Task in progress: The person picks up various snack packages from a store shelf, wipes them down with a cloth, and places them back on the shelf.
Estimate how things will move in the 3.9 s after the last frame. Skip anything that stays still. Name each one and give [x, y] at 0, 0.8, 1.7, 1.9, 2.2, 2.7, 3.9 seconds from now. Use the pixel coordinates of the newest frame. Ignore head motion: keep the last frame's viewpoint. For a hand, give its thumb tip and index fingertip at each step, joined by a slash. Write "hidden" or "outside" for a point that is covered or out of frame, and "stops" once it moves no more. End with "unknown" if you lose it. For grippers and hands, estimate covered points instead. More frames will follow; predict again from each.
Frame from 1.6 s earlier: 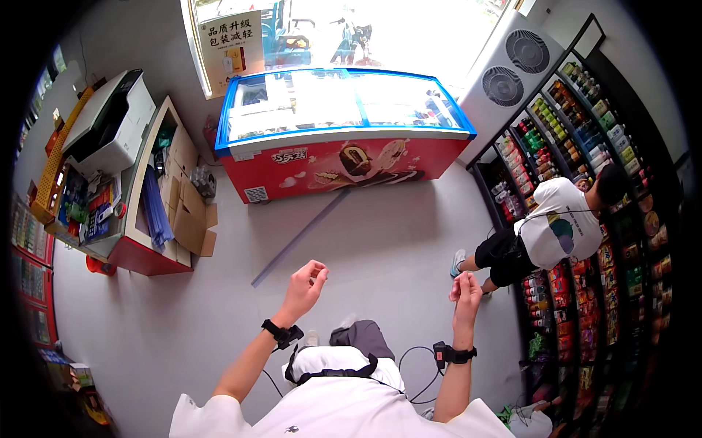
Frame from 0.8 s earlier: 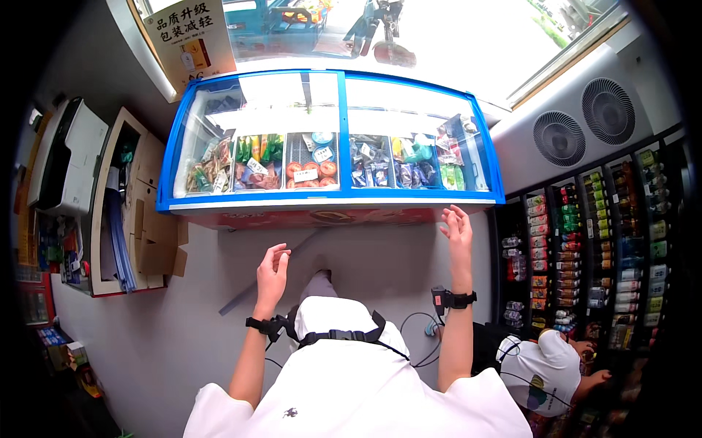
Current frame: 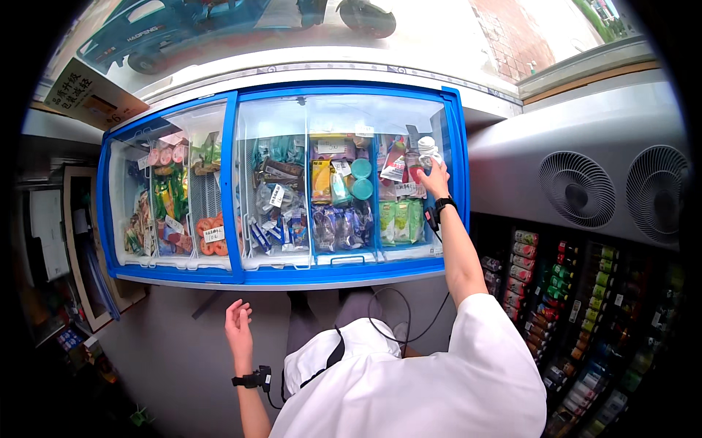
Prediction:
crumpled white rag: [428, 150] [421, 159] [425, 167] [425, 167] hidden hidden hidden
left hand: [242, 307]/[242, 298] [262, 281]/[262, 273] [220, 384]/[220, 376] [224, 415]/[221, 406] [250, 427]/[239, 428] [268, 426]/[272, 435] outside
right hand: [418, 169]/[432, 152] [420, 167]/[421, 164] [305, 219]/[308, 209] [236, 254]/[237, 246] [162, 306]/[161, 301] [146, 393]/[147, 390] [160, 437]/[161, 435]

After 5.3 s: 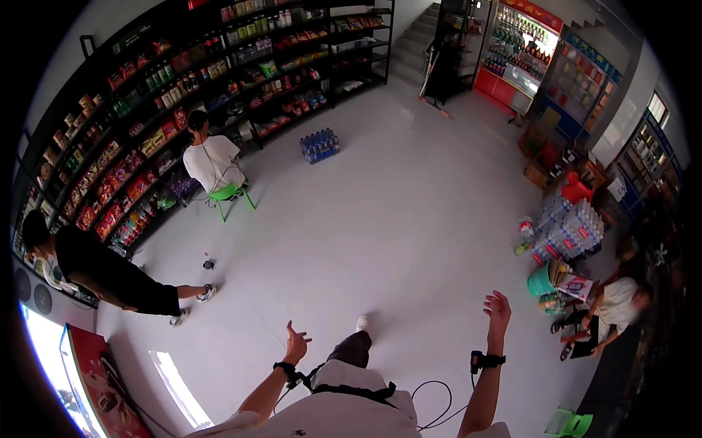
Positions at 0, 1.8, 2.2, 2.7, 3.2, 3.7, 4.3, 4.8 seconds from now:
left hand: [301, 332]/[290, 315] [351, 187]/[352, 188] [374, 221]/[375, 223] [349, 245]/[351, 246] [279, 263]/[279, 261] [256, 278]/[257, 279] [265, 280]/[268, 278] [285, 272]/[287, 269]
right hand: [495, 293]/[494, 289] [406, 93]/[405, 98] [375, 96]/[375, 101] [321, 124]/[322, 129] [245, 160]/[246, 163] [204, 216]/[204, 217] [218, 259]/[217, 260] [208, 264]/[208, 263]

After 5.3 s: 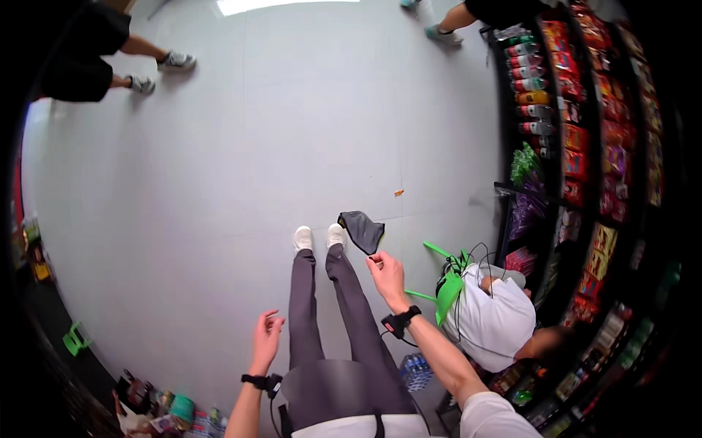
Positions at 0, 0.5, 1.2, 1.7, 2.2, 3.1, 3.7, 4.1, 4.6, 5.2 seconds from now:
yellow and gray cleaning cloth: [363, 231] [411, 349] [395, 431] outside outside outside outside outside stops
left hand: [285, 313]/[282, 304] [370, 354]/[395, 331] [388, 432]/[392, 428] outside outside outside outside outside stops
right hand: [375, 252]/[379, 253] [406, 376]/[410, 373] outside outside outside outside outside outside outside outside

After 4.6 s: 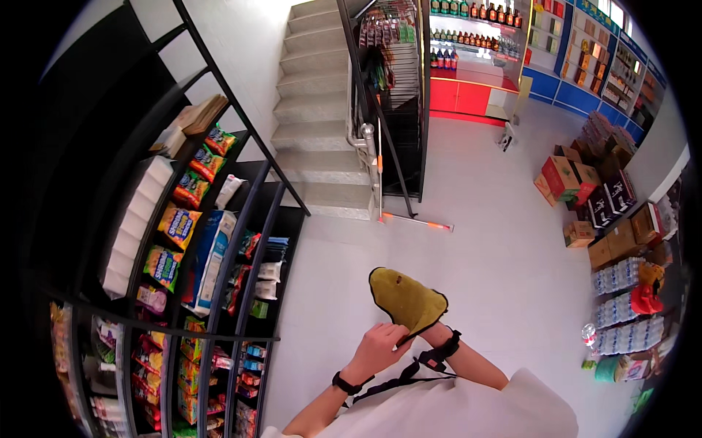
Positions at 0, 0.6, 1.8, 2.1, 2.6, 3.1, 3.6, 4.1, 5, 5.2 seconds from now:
yellow and gray cleaning cloth: [407, 300] [413, 245] hidden hidden [480, 95] [463, 71] [446, 70] [443, 74] [445, 73] [447, 66]
white beef stick snack pouch: hidden hidden hidden [388, 63] [388, 63] [388, 63] [387, 70] [397, 67] [430, 62] [439, 60]
left hand: [409, 336]/[404, 333] [427, 275]/[417, 272] [474, 152]/[472, 147] [456, 138]/[449, 137] [437, 108]/[426, 107] [405, 89]/[389, 94] [389, 92]/[380, 92] [398, 89]/[395, 91] [433, 82]/[430, 86] [440, 79]/[442, 84]
right hand: [394, 306]/[391, 288] [412, 254]/[405, 235] unknown

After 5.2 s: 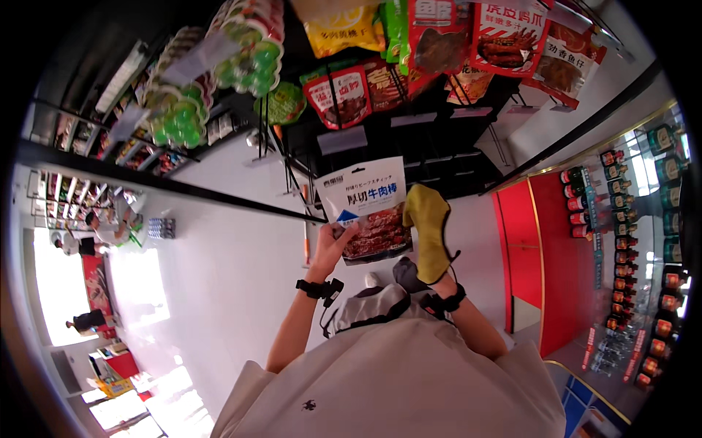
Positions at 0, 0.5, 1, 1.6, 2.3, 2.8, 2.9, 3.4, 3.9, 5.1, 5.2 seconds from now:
yellow and gray cleaning cloth: [428, 234] [349, 272] [339, 279] [292, 276] [296, 297] [312, 260] [315, 267] [335, 292] [300, 307] [306, 297] [306, 296]
white beef stick snack pouch: [366, 211] [343, 242] [296, 312] [293, 325] [258, 299] [253, 317] [254, 317] [274, 283] [243, 312] [257, 309] [259, 308]
left hand: [361, 222]/[360, 226] [331, 269]/[346, 257] [287, 302]/[316, 297] [286, 299]/[301, 282] [255, 290]/[277, 283] [253, 301]/[275, 292] [252, 300]/[272, 294] [258, 296]/[238, 273] [256, 306]/[281, 281] [257, 308]/[297, 284] [259, 309]/[300, 284]
right hand: [415, 223]/[420, 202] [336, 281]/[329, 252] [331, 273]/[330, 244] [291, 292]/[289, 269] [289, 328]/[289, 308] [303, 280]/[306, 257] [313, 273]/[313, 254] [323, 290]/[330, 279] [306, 336]/[303, 320] [301, 318]/[292, 297] [299, 317]/[290, 296]

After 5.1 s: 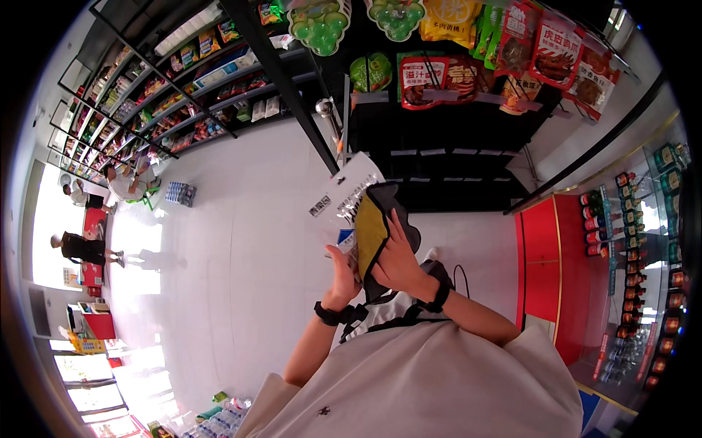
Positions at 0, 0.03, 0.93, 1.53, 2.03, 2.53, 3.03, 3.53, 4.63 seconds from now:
yellow and gray cleaning cloth: [381, 232] [381, 230] [406, 267] [434, 210] [477, 185] [466, 148] [465, 146] [466, 141] [467, 149]
white beef stick snack pouch: [349, 214] [352, 213] [383, 222] [411, 170] [418, 165] [430, 147] [430, 147] [429, 141] [419, 78]
left hand: [324, 236]/[365, 225] [327, 237]/[368, 226] [365, 222]/[350, 205] [423, 179]/[412, 167] [401, 155]/[400, 156] [412, 129]/[408, 135] [409, 130]/[411, 136] [411, 127]/[411, 132] [405, 89]/[399, 91]
right hand: [370, 256]/[363, 233] [369, 254]/[363, 230] [412, 253]/[414, 243] [436, 226]/[437, 207] [482, 173]/[477, 172] [457, 141]/[457, 143] [457, 142]/[456, 146] [458, 137]/[457, 140] [465, 138]/[464, 142]

